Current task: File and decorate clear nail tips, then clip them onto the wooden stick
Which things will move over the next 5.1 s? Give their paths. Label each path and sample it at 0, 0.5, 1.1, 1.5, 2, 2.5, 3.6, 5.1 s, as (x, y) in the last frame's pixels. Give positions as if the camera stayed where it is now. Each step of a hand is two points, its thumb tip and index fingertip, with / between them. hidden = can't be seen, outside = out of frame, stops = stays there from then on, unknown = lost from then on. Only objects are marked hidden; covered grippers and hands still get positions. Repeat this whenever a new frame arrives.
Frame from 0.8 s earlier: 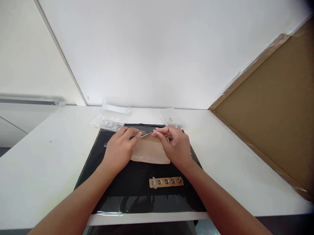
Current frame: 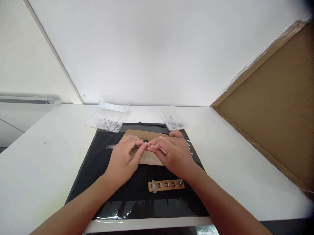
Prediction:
clear nail tip: (147, 144) (153, 151) (158, 170) (162, 186) (160, 186) (161, 186) (162, 186) (159, 186)
small grey nail file: (135, 151) (136, 157) (135, 158) (134, 155) (133, 152) (131, 149) hidden hidden
left hand: (145, 145)/(147, 149) (152, 152)/(152, 154) (150, 151)/(151, 156) (142, 146)/(150, 148) (139, 146)/(150, 143) (138, 148)/(145, 133) (136, 145)/(137, 130) (138, 146)/(140, 132)
right hand: (148, 146)/(156, 151) (151, 154)/(160, 156) (154, 178)/(165, 166) (159, 206)/(169, 184) (158, 204)/(166, 183) (158, 201)/(166, 183) (160, 199)/(166, 182) (157, 198)/(166, 185)

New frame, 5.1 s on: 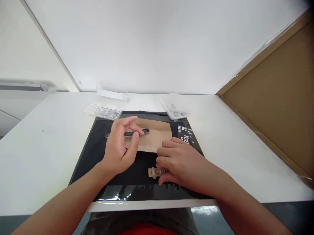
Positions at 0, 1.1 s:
right hand: (156, 183)/(165, 171) (158, 192)/(162, 168)

